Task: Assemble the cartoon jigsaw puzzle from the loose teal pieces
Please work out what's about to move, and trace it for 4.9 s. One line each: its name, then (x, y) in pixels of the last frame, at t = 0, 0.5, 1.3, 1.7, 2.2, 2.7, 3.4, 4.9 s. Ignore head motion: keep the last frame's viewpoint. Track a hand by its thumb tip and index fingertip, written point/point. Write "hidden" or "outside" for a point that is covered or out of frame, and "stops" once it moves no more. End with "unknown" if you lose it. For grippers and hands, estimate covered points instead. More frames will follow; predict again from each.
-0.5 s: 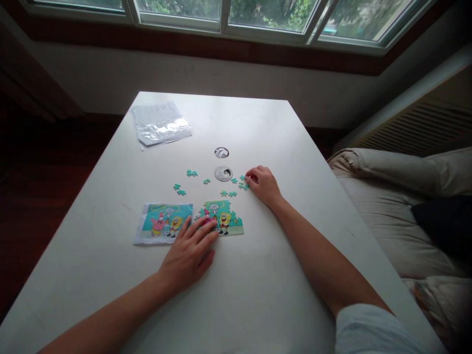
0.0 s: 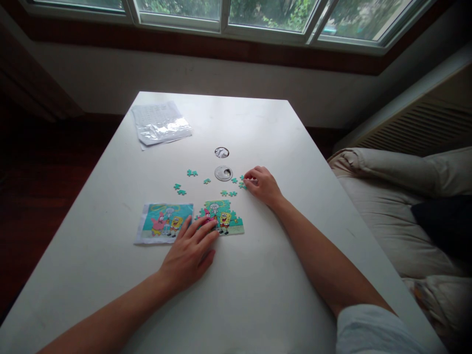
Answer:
teal puzzle piece: (242, 185) (243, 185) (232, 197) (231, 197) (213, 205) (210, 206) (218, 205) hidden
right hand: (246, 180)/(245, 180) (242, 187)/(242, 184) (233, 199)/(233, 200) (232, 198)/(230, 198) (216, 205)/(210, 203) (213, 205)/(207, 205) (223, 201)/(216, 207) (249, 178)/(241, 176)

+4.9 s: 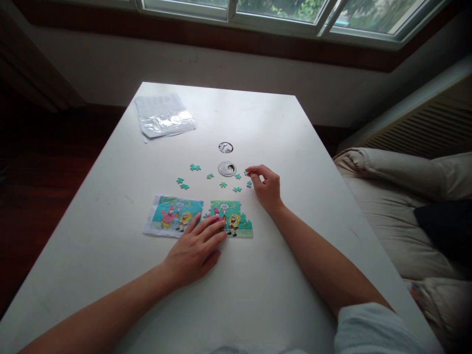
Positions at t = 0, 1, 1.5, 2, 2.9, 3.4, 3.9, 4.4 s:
teal puzzle piece: (223, 185) (223, 185) (223, 185) (219, 180) (209, 186) (211, 189) (210, 199) (211, 201)
right hand: (254, 174)/(246, 172) (254, 175)/(251, 176) (229, 189)/(226, 183) (224, 183)/(221, 181) (216, 185)/(212, 184) (218, 190)/(213, 187) (220, 200)/(214, 201) (219, 197)/(213, 202)

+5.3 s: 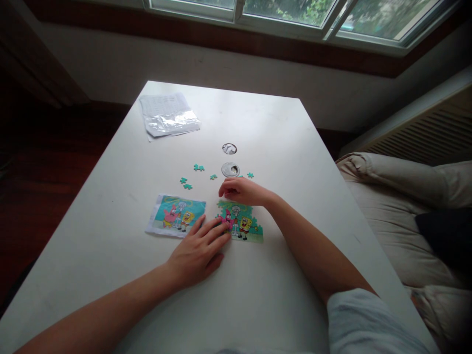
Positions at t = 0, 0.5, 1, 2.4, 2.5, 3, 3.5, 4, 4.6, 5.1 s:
teal puzzle piece: (213, 177) (213, 177) (213, 177) (213, 177) (213, 177) (213, 186) (214, 185) (216, 190) (215, 194) (213, 199)
left hand: (221, 253)/(233, 237) (221, 253)/(233, 237) (222, 253)/(233, 237) (221, 254)/(234, 236) (222, 254)/(234, 236) (221, 253)/(234, 236) (221, 253)/(234, 236) (222, 253)/(233, 238) (225, 265)/(235, 255) (223, 259)/(233, 247)
right hand: (227, 195)/(221, 198) (228, 195)/(222, 198) (218, 196)/(227, 196) (217, 180)/(212, 173) (217, 180)/(213, 176) (217, 186)/(214, 184) (216, 187)/(211, 185) (218, 193)/(214, 191) (216, 194)/(208, 191) (215, 198)/(211, 198)

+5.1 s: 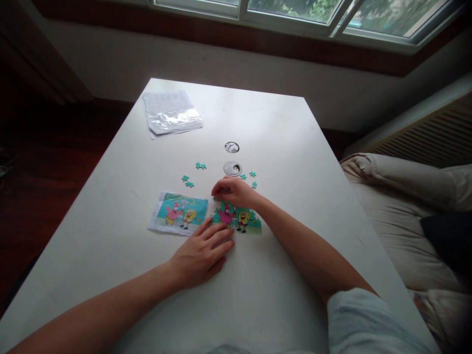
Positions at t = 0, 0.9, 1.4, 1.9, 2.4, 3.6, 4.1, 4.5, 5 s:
teal puzzle piece: hidden hidden hidden hidden (249, 189) (241, 188) (229, 187) (226, 186) (218, 199)
right hand: (217, 196)/(213, 196) (214, 196)/(213, 195) (219, 194)/(217, 199) (215, 204)/(219, 206) (215, 207)/(220, 211) (244, 192)/(244, 189) (231, 187)/(226, 182) (226, 186)/(221, 181) (220, 200)/(216, 200)

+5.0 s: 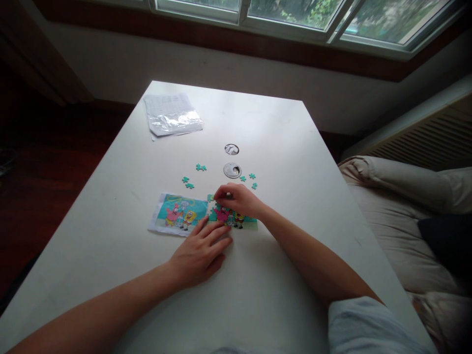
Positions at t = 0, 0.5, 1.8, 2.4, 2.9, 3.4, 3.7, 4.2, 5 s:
teal puzzle piece: (243, 179) (243, 179) (243, 179) (243, 179) (243, 179) (243, 179) (243, 179) (243, 178) (235, 184)
left hand: (222, 255)/(233, 243) (223, 254)/(233, 243) (223, 255)/(233, 243) (224, 254)/(234, 243) (222, 251)/(231, 241) (219, 244)/(226, 229) (218, 244)/(227, 227) (218, 245)/(227, 226) (216, 243)/(224, 229)
right hand: (220, 201)/(215, 201) (217, 202)/(213, 203) (216, 211)/(220, 213) (215, 208)/(219, 212) (214, 208)/(217, 211) (221, 201)/(219, 202) (237, 181)/(234, 183) (244, 180)/(242, 177) (238, 186)/(236, 186)

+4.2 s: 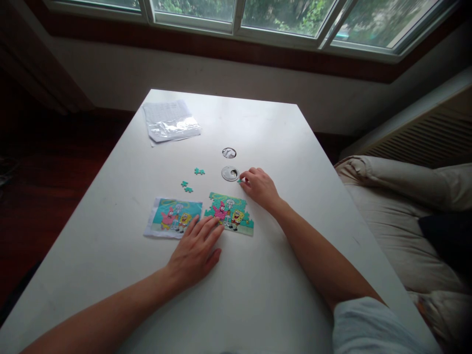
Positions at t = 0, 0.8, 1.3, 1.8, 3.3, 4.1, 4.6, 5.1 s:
teal puzzle piece: (240, 181) (233, 187) (230, 189) (230, 188) (218, 198) (217, 202) stops
right hand: (241, 183)/(240, 180) (236, 189)/(234, 189) (234, 188)/(230, 188) (234, 189)/(228, 186) (223, 198)/(219, 197) (220, 202)/(215, 200) (224, 197)/(215, 198) (216, 204)/(210, 200)

